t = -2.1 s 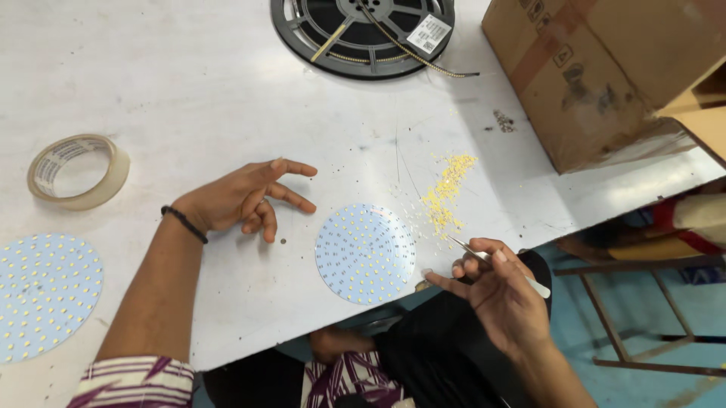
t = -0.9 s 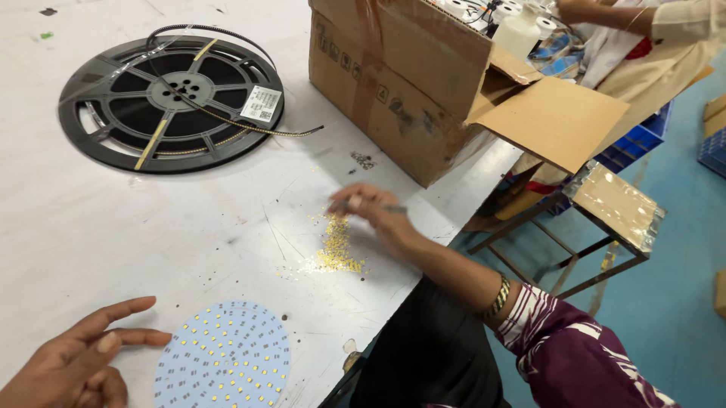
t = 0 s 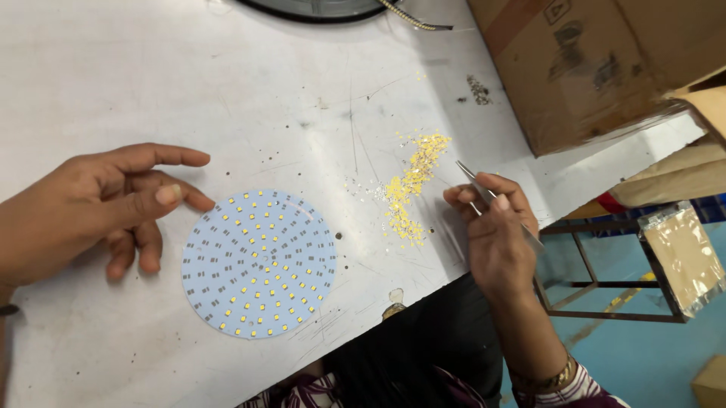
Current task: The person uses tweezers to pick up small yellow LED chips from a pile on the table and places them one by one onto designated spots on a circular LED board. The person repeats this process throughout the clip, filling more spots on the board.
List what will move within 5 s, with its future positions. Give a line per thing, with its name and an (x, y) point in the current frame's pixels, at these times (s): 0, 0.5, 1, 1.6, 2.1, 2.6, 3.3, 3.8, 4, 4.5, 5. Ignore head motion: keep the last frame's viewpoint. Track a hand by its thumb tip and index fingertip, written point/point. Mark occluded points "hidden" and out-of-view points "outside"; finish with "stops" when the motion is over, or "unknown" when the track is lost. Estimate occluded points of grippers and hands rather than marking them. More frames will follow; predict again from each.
metal tweezers: (499, 205) (430, 192) (497, 120) (412, 115) (455, 189) (479, 190) (469, 125) (459, 196) (470, 218) (464, 243) (435, 294)
pile of yellow LED chips: (413, 185) (417, 159) (404, 157) (396, 174) (401, 168) (393, 169) stops
left hand: (189, 182)/(195, 167) (173, 195)/(189, 172) (179, 201)/(187, 172) (188, 206)/(199, 178) (199, 213)/(203, 182) (190, 212)/(200, 183) (214, 195)/(210, 188) (212, 198)/(223, 183) (220, 205)/(231, 177) (217, 216)/(236, 192) (224, 215)/(237, 195)
right hand: (498, 203)/(482, 182) (418, 190)/(393, 196) (492, 112)/(479, 103) (417, 111)/(392, 108) (458, 183)/(438, 168) (487, 187)/(467, 168) (476, 130)/(457, 123) (460, 198)/(443, 182) (470, 213)/(452, 196) (441, 229)/(444, 219) (412, 289)/(420, 276)

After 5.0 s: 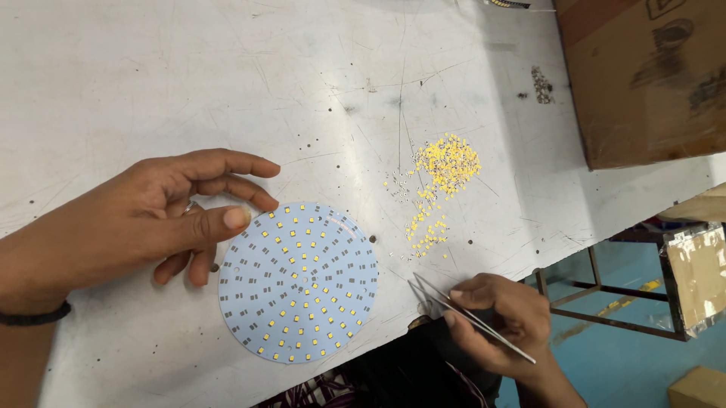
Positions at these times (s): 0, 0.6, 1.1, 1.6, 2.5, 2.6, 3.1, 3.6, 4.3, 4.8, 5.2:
metal tweezers: (474, 320) (474, 282) (472, 286) (471, 283) (432, 333) (433, 329) (469, 273) (467, 269) (425, 320) (470, 268) (469, 275)
yellow LED chip: hidden hidden hidden (409, 249) (365, 303) (362, 300) hidden hidden hidden hidden hidden
yellow LED chip: hidden hidden hidden hidden hidden hidden hidden (410, 228) (354, 294) stops
right hand: (448, 307)/(460, 296) (450, 277)/(456, 266) (446, 285)/(453, 273) (446, 282)/(451, 266) (404, 327)/(414, 317) (410, 323)/(415, 309) (445, 262)/(452, 252) (445, 259)/(449, 249) (396, 317)/(401, 303) (445, 262)/(451, 252) (443, 272)/(447, 257)

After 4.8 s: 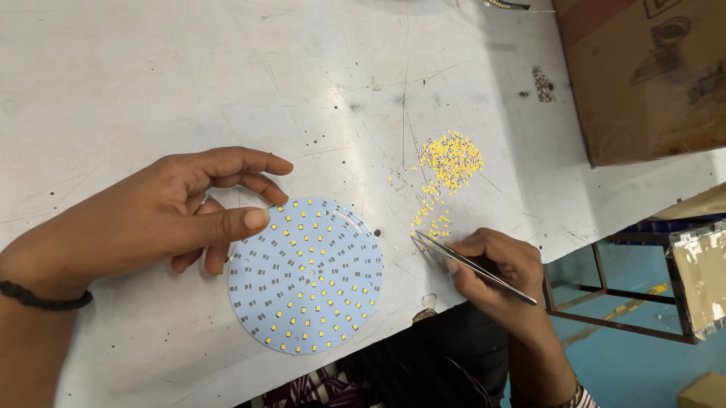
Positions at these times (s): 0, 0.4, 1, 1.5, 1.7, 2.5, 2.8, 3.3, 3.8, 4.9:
metal tweezers: (475, 267) (474, 274) (471, 273) (454, 308) (447, 308) (483, 255) (480, 255) stops
yellow LED chip: hidden (410, 244) (407, 241) (383, 289) (378, 288) stops
right hand: (450, 262)/(456, 252) (448, 271)/(452, 257) (447, 270)/(451, 257) (423, 304)/(432, 296) (418, 306)/(427, 296) (456, 250)/(463, 242) (452, 251)/(459, 239) (457, 253)/(460, 243) (455, 254)/(459, 241) (451, 260)/(453, 244)

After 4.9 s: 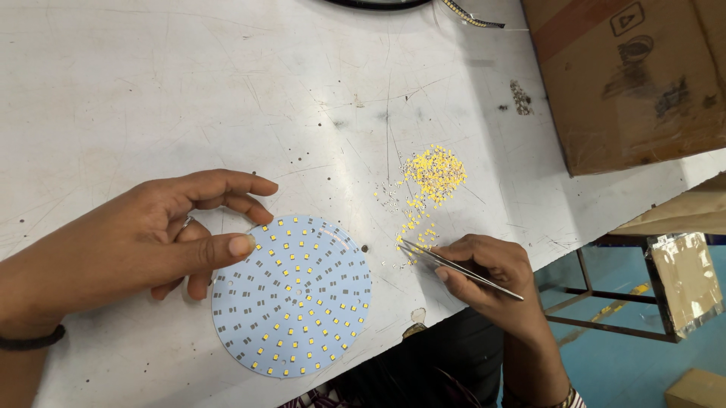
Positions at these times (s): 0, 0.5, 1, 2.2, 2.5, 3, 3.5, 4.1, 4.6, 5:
metal tweezers: (463, 270) (409, 332) (405, 318) (452, 276) (450, 282) (447, 310) (420, 315) (452, 259) (452, 257) (386, 309)
yellow LED chip: (399, 241) (337, 311) (335, 298) hidden hidden hidden hidden hidden hidden hidden
yellow LED chip: hidden hidden hidden hidden (384, 253) (371, 293) (351, 301) hidden hidden hidden
yellow LED chip: hidden hidden hidden hidden hidden hidden hidden hidden (388, 230) (313, 276)
left hand: (268, 237)/(264, 194) (255, 248)/(273, 190) (260, 247)/(281, 189) (270, 247)/(287, 198) (270, 247)/(287, 198) (264, 253)/(284, 199) (266, 251)/(286, 198) (275, 248)/(291, 199) (275, 244)/(291, 198) (245, 250)/(269, 193)
right hand: (438, 272)/(440, 256) (382, 329)/(387, 313) (375, 318)/(381, 303) (425, 274)/(431, 261) (423, 279)/(426, 264) (411, 308)/(418, 301) (394, 319)/(399, 308) (426, 259)/(429, 246) (427, 258)/(429, 242) (356, 303)/(364, 291)

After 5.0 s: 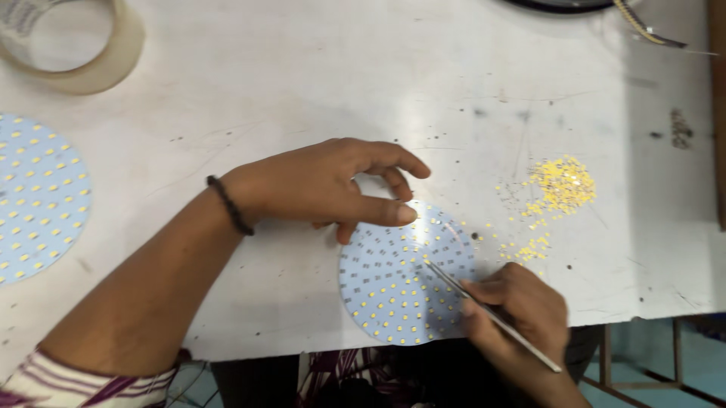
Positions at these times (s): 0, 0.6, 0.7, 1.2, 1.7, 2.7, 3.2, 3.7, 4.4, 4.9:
metal tweezers: (493, 316) (455, 311) (499, 306) (550, 301) (545, 298) (538, 343) (559, 284) (556, 284) (546, 341) (582, 302)
yellow LED chip: (427, 261) (395, 258) hidden hidden hidden hidden hidden hidden hidden hidden
yellow LED chip: hidden hidden hidden (492, 244) (487, 242) (465, 302) hidden hidden hidden hidden
yellow LED chip: hidden hidden hidden hidden hidden hidden (498, 229) (497, 233) (471, 303) (470, 303)
left hand: (404, 218)/(417, 173) (404, 218)/(417, 173) (405, 217)/(420, 174) (416, 221)/(429, 181) stops
right hand: (463, 300)/(473, 292) (427, 300)/(440, 289) (467, 288)/(476, 284) (524, 283)/(537, 274) (517, 284)/(532, 274) (505, 334)/(518, 329) (532, 271)/(541, 259) (527, 277)/(537, 259) (513, 332)/(524, 329) (552, 290)/(559, 283)

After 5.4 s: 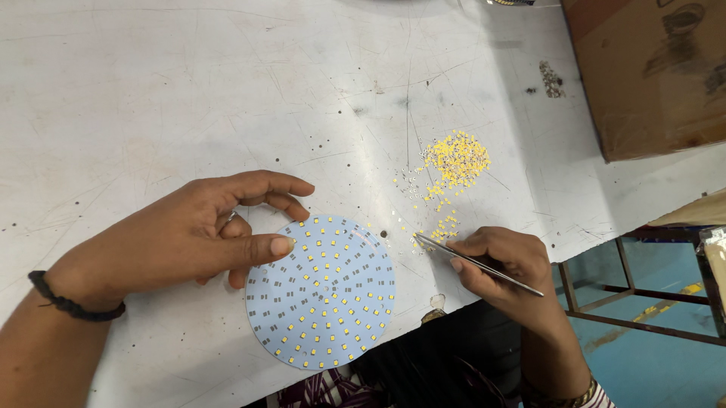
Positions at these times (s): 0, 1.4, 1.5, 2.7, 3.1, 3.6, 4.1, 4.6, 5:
metal tweezers: (480, 264) (424, 261) (421, 261) (415, 297) (474, 258) (463, 256) (463, 258) (452, 283) (449, 288)
yellow LED chip: (415, 235) (368, 221) (365, 221) (343, 287) hidden hidden hidden hidden hidden
yellow LED chip: hidden hidden hidden hidden hidden hidden (400, 229) (380, 279) (379, 283)
right hand: (453, 263)/(457, 249) (398, 249)/(409, 240) (395, 250)/(406, 240) (391, 305)/(387, 289) (441, 257)/(445, 247) (437, 257)/(441, 239) (439, 255)/(441, 242) (427, 293)/(430, 281) (427, 297)/(427, 285)

